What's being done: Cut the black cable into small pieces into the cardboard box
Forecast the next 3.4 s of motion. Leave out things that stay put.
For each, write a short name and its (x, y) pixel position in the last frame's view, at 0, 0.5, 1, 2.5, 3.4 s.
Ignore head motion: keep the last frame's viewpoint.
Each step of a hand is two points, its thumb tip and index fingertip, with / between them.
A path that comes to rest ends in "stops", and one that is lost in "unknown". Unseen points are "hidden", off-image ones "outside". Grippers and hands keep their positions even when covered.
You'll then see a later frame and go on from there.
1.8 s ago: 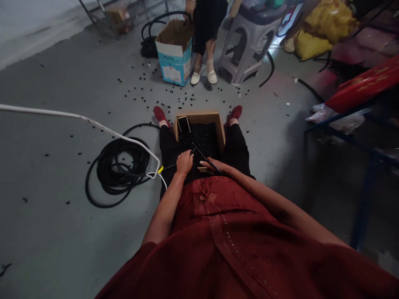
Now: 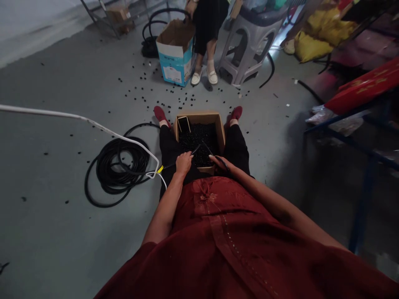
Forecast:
right hand: (210, 156)/(210, 163) (203, 160)/(210, 166) (203, 160)/(210, 166) unknown

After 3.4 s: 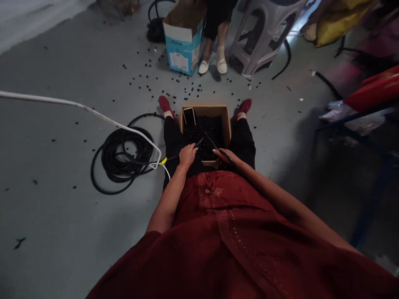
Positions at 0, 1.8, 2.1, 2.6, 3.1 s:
left hand: (197, 148)/(196, 145) (199, 151)/(199, 148) (200, 153)/(199, 151) (200, 154)/(199, 153) (197, 149)/(196, 145)
right hand: (213, 151)/(215, 157) (213, 157)/(214, 157) (214, 158)/(215, 158) (216, 161)/(216, 160) (211, 156)/(214, 159)

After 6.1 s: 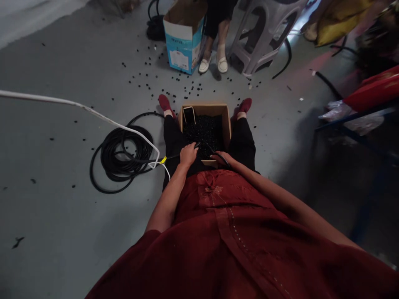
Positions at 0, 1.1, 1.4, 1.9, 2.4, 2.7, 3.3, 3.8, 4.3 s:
black scissors: (213, 152) (209, 152) (209, 152) (210, 153) (215, 148) (219, 145) (223, 141) (216, 146) (212, 148)
left hand: (197, 149)/(196, 144) (198, 147)/(197, 144) (200, 148)/(200, 145) (201, 150)/(200, 148) (200, 152)/(199, 150) (201, 153)/(201, 146) (209, 157)/(209, 153) (199, 147)/(199, 143) (199, 147)/(200, 143)

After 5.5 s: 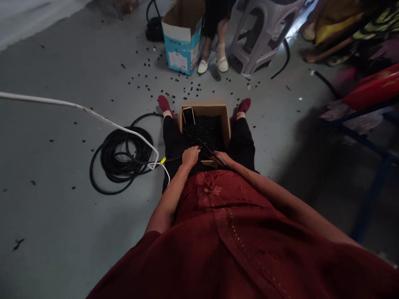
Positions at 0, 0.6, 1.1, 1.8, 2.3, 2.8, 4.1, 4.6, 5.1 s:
black scissors: (212, 152) (215, 148) (213, 150) (209, 152) (210, 152) hidden (222, 142) (223, 141) (215, 148)
left hand: (200, 151)/(199, 149) (199, 150)/(198, 147) (197, 147)/(196, 144) (199, 149)/(198, 144) (199, 150)/(199, 146) (200, 152)/(199, 152) (208, 158)/(209, 149) (208, 157)/(207, 152) (198, 148)/(198, 144)

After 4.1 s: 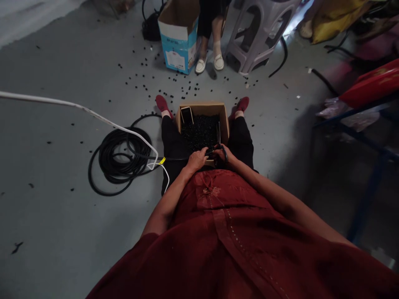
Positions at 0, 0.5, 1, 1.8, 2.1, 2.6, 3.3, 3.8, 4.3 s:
black scissors: (220, 142) (222, 140) (213, 147) (210, 150) stops
left hand: (207, 158)/(208, 149) (207, 157)/(206, 152) (196, 148)/(196, 144) (198, 149)/(198, 145) (198, 150)/(198, 147) (199, 152)/(198, 151) (196, 147)/(195, 144) (198, 149)/(198, 145) (199, 151)/(198, 149)
right hand: (213, 151)/(215, 148) (214, 150)/(216, 146) (208, 153)/(212, 156) (208, 156)/(211, 158) (210, 157)/(212, 158) (210, 158)/(213, 159) (205, 157)/(210, 159) (204, 156)/(209, 159) (209, 158)/(211, 159)

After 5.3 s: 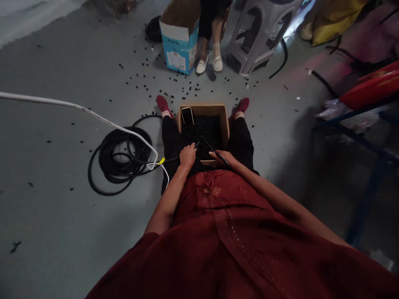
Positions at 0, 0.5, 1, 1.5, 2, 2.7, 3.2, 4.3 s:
coiled black cable: (122, 164) (123, 165) (123, 165) (123, 165) (123, 164) (123, 165) (123, 164) (125, 155)
black scissors: (213, 150) (210, 151) (210, 151) (210, 153) (214, 151) (210, 151) (210, 152) (206, 155)
right hand: (209, 153)/(215, 160) (205, 156)/(211, 157) (205, 156)/(210, 158) (207, 158)/(211, 158) (210, 155)/(213, 158) (206, 156)/(210, 157) (206, 157)/(210, 159) (206, 158)/(207, 160)

